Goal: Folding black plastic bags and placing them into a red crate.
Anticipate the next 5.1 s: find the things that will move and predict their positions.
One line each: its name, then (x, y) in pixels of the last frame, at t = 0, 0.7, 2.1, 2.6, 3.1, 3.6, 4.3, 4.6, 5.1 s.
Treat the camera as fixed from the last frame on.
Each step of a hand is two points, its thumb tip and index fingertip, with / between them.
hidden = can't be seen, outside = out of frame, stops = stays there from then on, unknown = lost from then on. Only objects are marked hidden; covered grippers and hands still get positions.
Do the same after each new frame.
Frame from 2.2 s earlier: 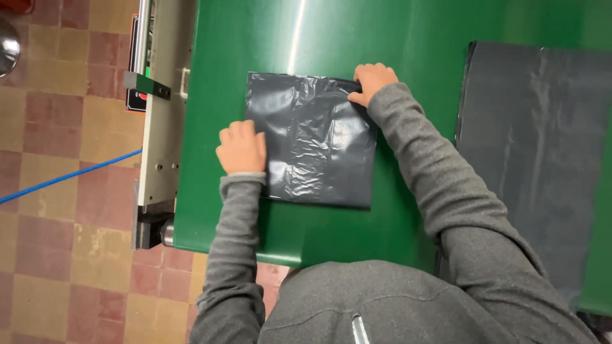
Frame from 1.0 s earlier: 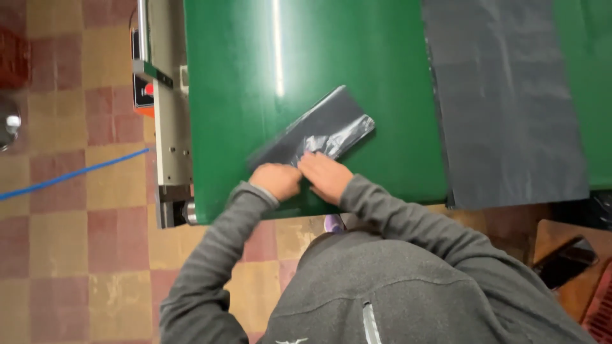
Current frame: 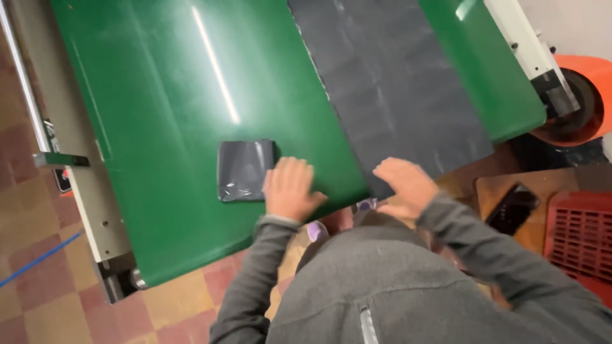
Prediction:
black plastic bag: (245, 171) (245, 171) (245, 171) (245, 171) (245, 171) (245, 171) (232, 153) (276, 182) (510, 230)
black plastic bag: (387, 76) (384, 82) (374, 98) (380, 109) (393, 112) (404, 102) (275, 152) (276, 170) (471, 208)
left hand: (315, 190)/(306, 170) (358, 113)/(355, 117) (312, 94)/(320, 89) (372, 145)/(367, 144) (382, 89)/(372, 100) (371, 131)/(359, 126) (240, 158)/(218, 155) (267, 181)/(263, 167) (507, 251)/(529, 238)
right hand: (381, 206)/(376, 170) (470, 75)/(466, 68) (429, 90)/(425, 84) (395, 139)/(386, 126) (422, 122)/(415, 115) (397, 116)/(399, 100) (263, 166)/(268, 135) (283, 190)/(283, 145) (557, 249)/(571, 247)

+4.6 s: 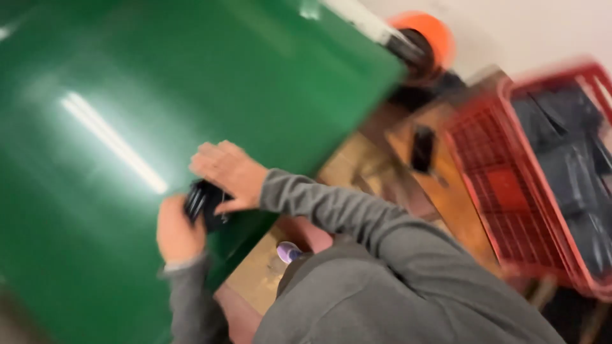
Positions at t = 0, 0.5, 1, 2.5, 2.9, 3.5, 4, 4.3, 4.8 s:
black plastic bag: (207, 206) (419, 155) (544, 117) hidden hidden hidden hidden hidden hidden
black plastic bag: (208, 203) (422, 154) (547, 113) hidden hidden hidden hidden hidden hidden
black plastic bag: hidden hidden hidden outside outside (111, 249) (132, 209) (129, 210) (119, 212)
left hand: (198, 211)/(187, 199) (415, 165)/(420, 145) (395, 170)/(393, 157) (225, 297)/(206, 290) (210, 303)/(159, 290) outside (43, 227)/(41, 232) (38, 230)/(34, 237) (57, 245)/(96, 221)
right hand: (217, 210)/(195, 166) (454, 153)/(462, 148) (576, 119)/(588, 118) (250, 264)/(223, 244) (238, 264)/(201, 244) (246, 253)/(239, 252) (107, 146)/(109, 140) (112, 151)/(105, 138) (105, 168)/(93, 164)

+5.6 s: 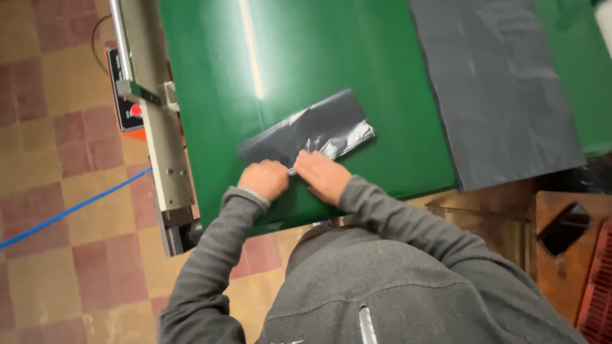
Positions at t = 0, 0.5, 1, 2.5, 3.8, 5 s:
black plastic bag: (311, 134) (331, 137) stops
black plastic bag: (495, 81) (495, 81) (502, 78) (468, 69) (474, 107) (337, 127)
left hand: (283, 177)/(280, 176) (304, 135)/(294, 141) (446, 191)/(459, 164) (467, 38)/(462, 43) (465, 78)/(454, 94) (317, 127)/(305, 122)
right hand: (313, 184)/(299, 166) (347, 152)/(346, 153) (511, 189)/(521, 147) (510, 14)/(510, 4) (505, 124)/(496, 115) (344, 152)/(362, 136)

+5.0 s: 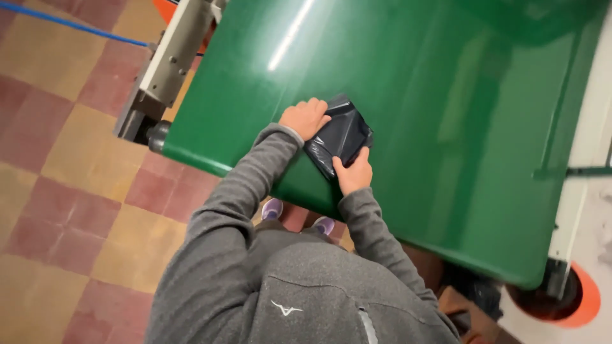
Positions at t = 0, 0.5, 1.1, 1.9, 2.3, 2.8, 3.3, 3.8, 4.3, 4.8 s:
black plastic bag: (335, 140) (339, 168) outside outside hidden hidden hidden hidden hidden hidden
black plastic bag: (339, 134) (339, 166) outside outside outside outside hidden hidden hidden hidden
black plastic bag: hidden hidden hidden hidden hidden hidden outside outside outside (549, 168)
left hand: (329, 120)/(321, 108) (352, 155)/(354, 139) outside outside outside outside/(451, 339) (383, 273)/(399, 260) (393, 234)/(422, 215) (432, 248)/(432, 243) (461, 102)/(452, 104)
right hand: (335, 157)/(358, 154) (372, 191)/(410, 171) outside outside outside outside (409, 277)/(434, 263) (408, 246)/(455, 229) (488, 285)/(490, 278) (541, 137)/(542, 133)

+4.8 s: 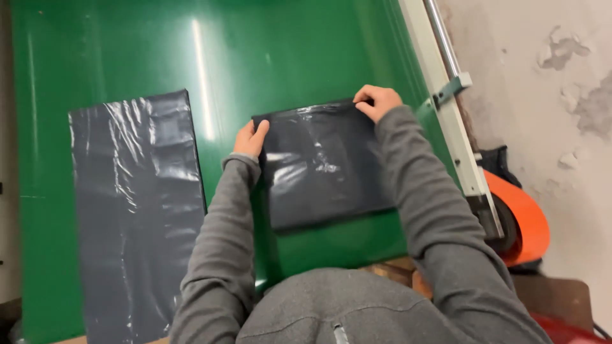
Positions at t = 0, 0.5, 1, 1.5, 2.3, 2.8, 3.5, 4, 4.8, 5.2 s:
black plastic bag: (327, 164) (323, 141) (316, 172) (321, 197) (350, 192) stops
black plastic bag: (139, 220) (139, 220) (139, 220) (139, 220) (139, 220) (139, 220) (140, 231) (179, 203) (185, 200) (162, 235)
left hand: (268, 126)/(268, 129) (267, 130)/(257, 134) (251, 155)/(288, 153) (284, 219)/(266, 199) (333, 185)/(326, 185) (265, 247)/(241, 220) outside/(103, 330) (63, 195)/(64, 187) (114, 179)/(106, 172) (58, 212)/(117, 201)
right hand: (358, 107)/(358, 102) (340, 112)/(339, 95) (354, 147)/(355, 144) (364, 212)/(359, 206) (367, 205)/(361, 197) (306, 253)/(307, 233) (203, 304)/(190, 297) (211, 174)/(211, 162) (190, 153)/(190, 141) (168, 242)/(157, 241)

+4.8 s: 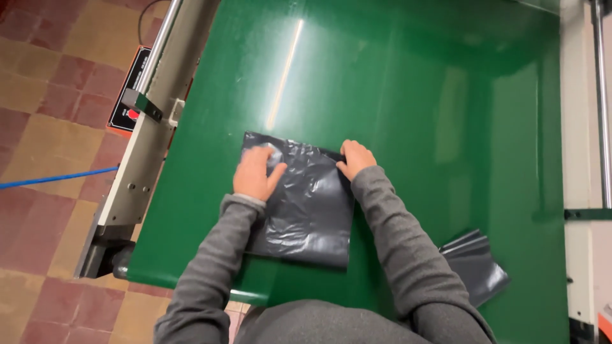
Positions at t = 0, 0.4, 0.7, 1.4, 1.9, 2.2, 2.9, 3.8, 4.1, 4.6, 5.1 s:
black plastic bag: (475, 268) (475, 268) (475, 268) (475, 268) (475, 268) (475, 268) (483, 274) outside outside outside hidden
black plastic bag: (301, 201) (281, 231) (281, 239) (310, 274) (329, 257) (362, 281) (481, 279) outside outside outside hidden
left hand: (279, 163)/(269, 152) (212, 169)/(257, 180) (222, 218)/(221, 197) (289, 296)/(289, 289) (316, 243)/(303, 235) (351, 268)/(350, 259) (468, 255)/(462, 240) outside outside outside outside/(400, 339)
right hand: (338, 165)/(344, 155) (326, 251)/(324, 248) (315, 284)/(311, 281) (290, 313)/(283, 302) (334, 277)/(339, 282) (364, 291)/(366, 282) (484, 281)/(523, 284) outside outside outside outside

